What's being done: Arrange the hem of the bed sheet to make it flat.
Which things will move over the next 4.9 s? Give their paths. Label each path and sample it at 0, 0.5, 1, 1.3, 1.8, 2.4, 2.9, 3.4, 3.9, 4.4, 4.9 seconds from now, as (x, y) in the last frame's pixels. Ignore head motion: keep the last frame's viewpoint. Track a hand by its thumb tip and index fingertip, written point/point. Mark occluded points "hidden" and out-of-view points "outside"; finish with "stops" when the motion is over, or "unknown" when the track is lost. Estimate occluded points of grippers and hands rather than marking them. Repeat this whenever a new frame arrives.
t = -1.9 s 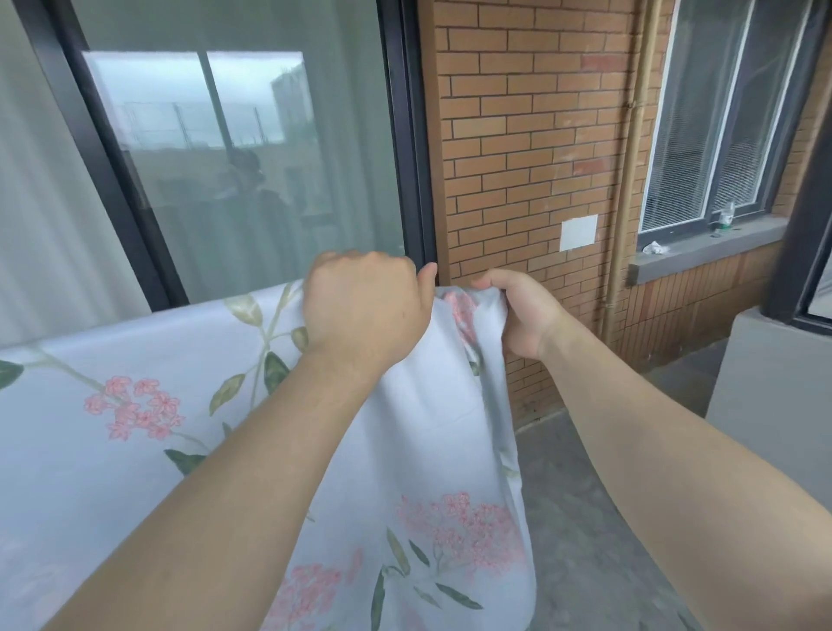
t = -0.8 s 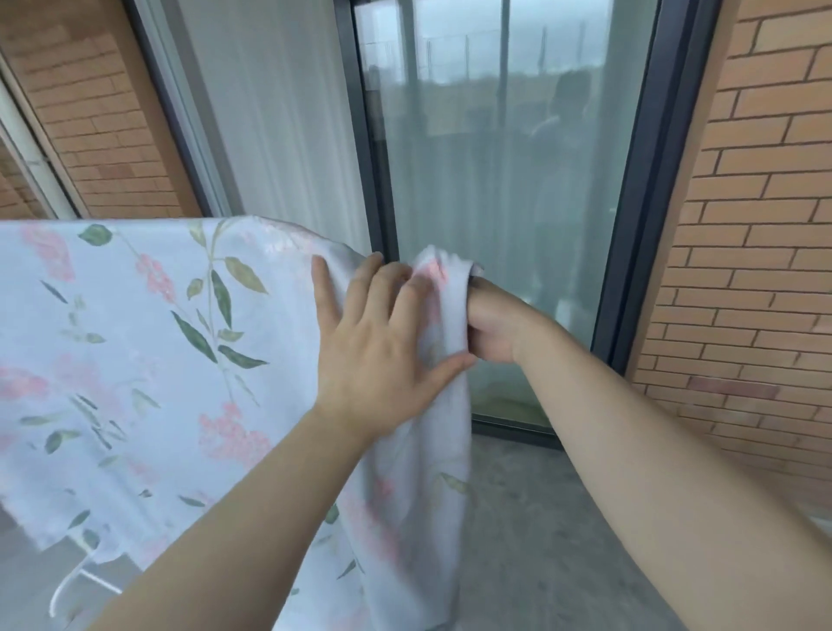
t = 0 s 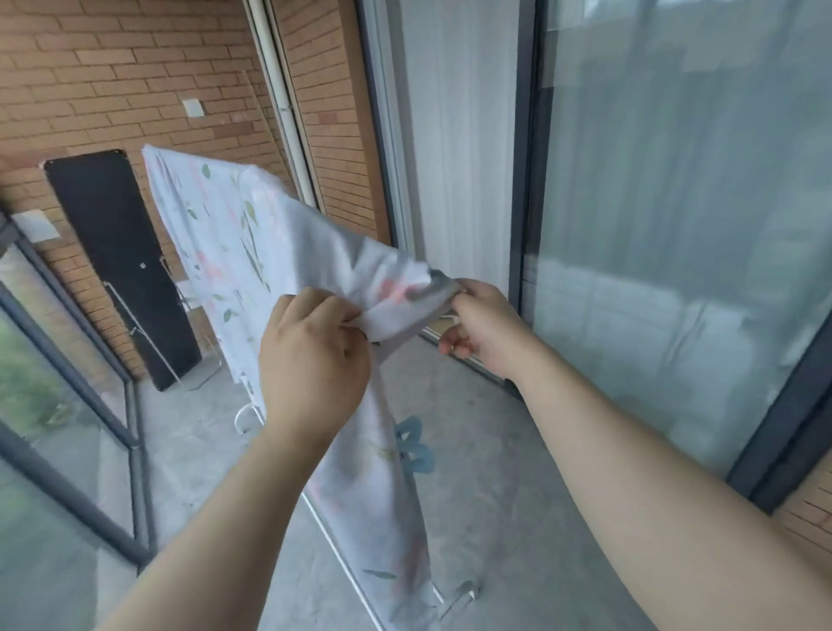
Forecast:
white floral bed sheet: (279, 267) (273, 259) (284, 286) (300, 309) (293, 318) (288, 318) (324, 308) (392, 345) (395, 396) (412, 416) (459, 382)
left hand: (335, 330)/(352, 327) (313, 338)/(282, 307) (288, 335)/(273, 345) (263, 340)/(262, 346) (279, 363)/(261, 361) (279, 364)/(267, 363) (288, 350)/(269, 344) (244, 416)/(227, 386) (127, 502)/(141, 454) (172, 366)/(220, 483) (324, 370)/(299, 275)
right hand: (449, 301)/(429, 297) (400, 290)/(383, 287) (375, 307)/(355, 326) (361, 398)/(348, 395) (323, 372)/(338, 380) (306, 325)/(296, 334) (396, 280)/(387, 280) (474, 277)/(465, 281) (485, 334)/(490, 365) (516, 241)/(520, 320) (521, 257)/(512, 254)

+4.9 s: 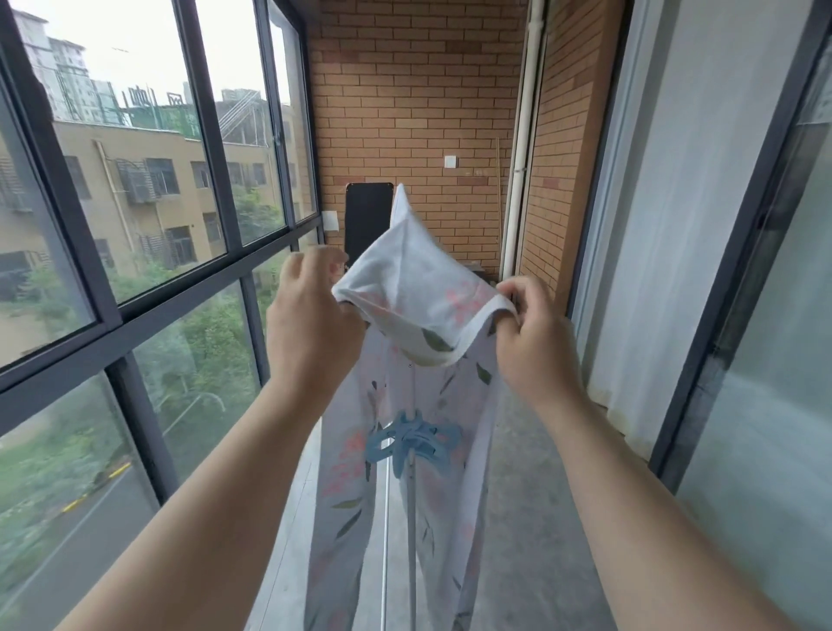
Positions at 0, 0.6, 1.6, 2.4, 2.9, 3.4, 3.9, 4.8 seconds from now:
white floral bed sheet: (410, 351) (433, 372) (396, 411) (397, 448) (394, 451) (397, 403) (411, 381) (414, 411)
left hand: (334, 301)/(342, 257) (387, 314)/(393, 304) (409, 233)/(448, 246) (399, 267)/(434, 269) (389, 319)/(406, 312) (390, 253)/(410, 256) (419, 226)/(410, 233) (415, 217)/(412, 209)
right hand: (502, 303)/(496, 298) (489, 338)/(500, 346) (386, 304)/(424, 277) (427, 314)/(434, 359) (417, 305)/(414, 340) (434, 310)/(432, 335) (455, 290)/(465, 289) (427, 260)/(436, 308)

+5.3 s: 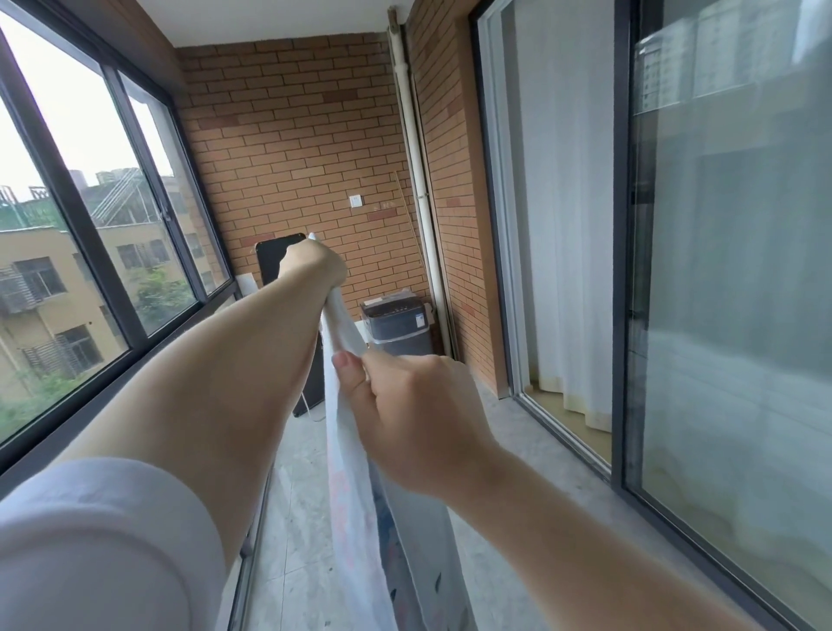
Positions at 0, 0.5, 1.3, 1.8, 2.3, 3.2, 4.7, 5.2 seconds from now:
white floral bed sheet: (364, 494) (368, 441) (390, 340) (367, 316) (350, 299) (334, 278) (335, 280) (334, 273)
left hand: (323, 274)/(315, 262) (314, 286)/(318, 284) (338, 264)/(324, 264) (324, 256)/(310, 252) (320, 249)/(310, 246) (310, 235)/(302, 247) (313, 233)/(307, 240) (312, 232)/(309, 237)
right hand: (350, 347)/(387, 400) (383, 356)/(423, 398) (473, 252)/(462, 265) (432, 252)/(434, 266) (393, 248)/(388, 254) (328, 242)/(324, 240) (322, 243)/(319, 249) (316, 225)/(314, 225)

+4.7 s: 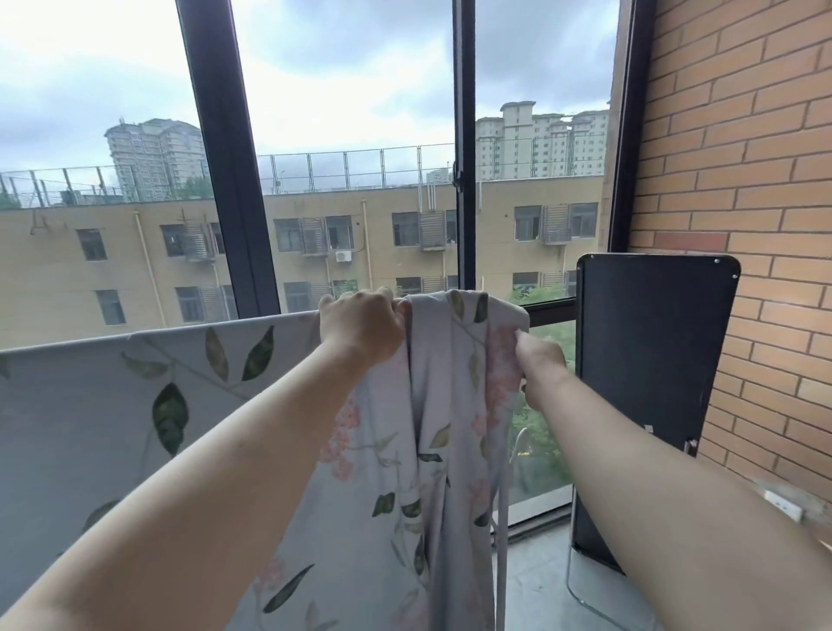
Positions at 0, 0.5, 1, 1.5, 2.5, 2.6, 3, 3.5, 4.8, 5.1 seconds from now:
white floral bed sheet: (338, 475) (380, 451) (429, 435) (432, 453) (430, 490) (436, 496) (450, 475) (461, 438) (521, 464) (548, 497)
left hand: (402, 296)/(385, 311) (432, 289)/(424, 302) (463, 283)/(464, 287) (497, 283)/(477, 275) (436, 414)/(432, 413) (468, 421)/(467, 429) (540, 320)/(537, 328) (517, 267)/(497, 281) (604, 335)/(593, 323) (642, 395)/(632, 385)
right hand: (516, 330)/(511, 343) (547, 266)/(530, 264) (552, 265)/(537, 260) (520, 340)/(502, 285) (513, 331)/(513, 316) (524, 312)/(519, 315) (553, 291)/(546, 288) (613, 263)/(602, 253) (653, 363)/(623, 316) (675, 346)/(657, 308)

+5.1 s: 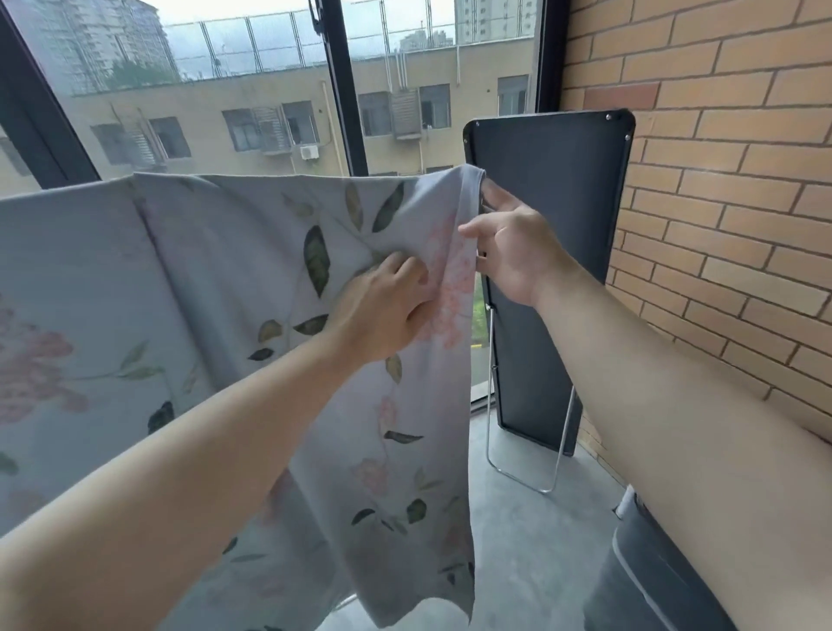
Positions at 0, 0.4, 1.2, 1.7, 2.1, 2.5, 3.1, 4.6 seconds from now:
white floral bed sheet: (279, 429) (268, 427) (328, 377) (393, 319) (380, 303) (366, 292) (309, 262) (253, 522)
left hand: (425, 300)/(415, 289) (382, 265)/(380, 238) (427, 137)/(431, 147) (436, 132)/(438, 139) (412, 128)/(413, 136) (401, 169)/(388, 175) (355, 286)/(352, 275) (413, 450)/(418, 456)
right hand: (462, 236)/(459, 185) (499, 187)/(482, 170) (496, 164)/(480, 148) (464, 160)/(451, 151) (415, 233)/(403, 224) (372, 254)/(357, 253) (358, 349)/(356, 354) (343, 431)/(349, 440)

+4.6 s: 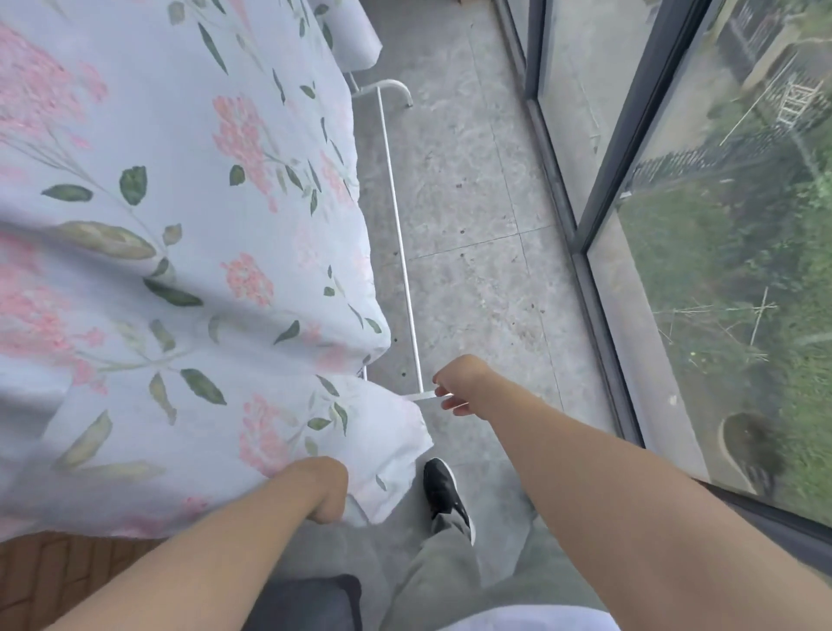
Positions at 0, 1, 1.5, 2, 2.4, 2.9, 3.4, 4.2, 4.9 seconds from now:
white floral bed sheet: (195, 273) (168, 348) (19, 171) outside outside hidden hidden hidden hidden
left hand: (315, 502)/(311, 504) (268, 576)/(267, 574) (274, 474)/(280, 458) outside outside outside unknown
right hand: (442, 382)/(437, 389) (387, 458)/(382, 464) (283, 374)/(272, 380) outside outside unknown

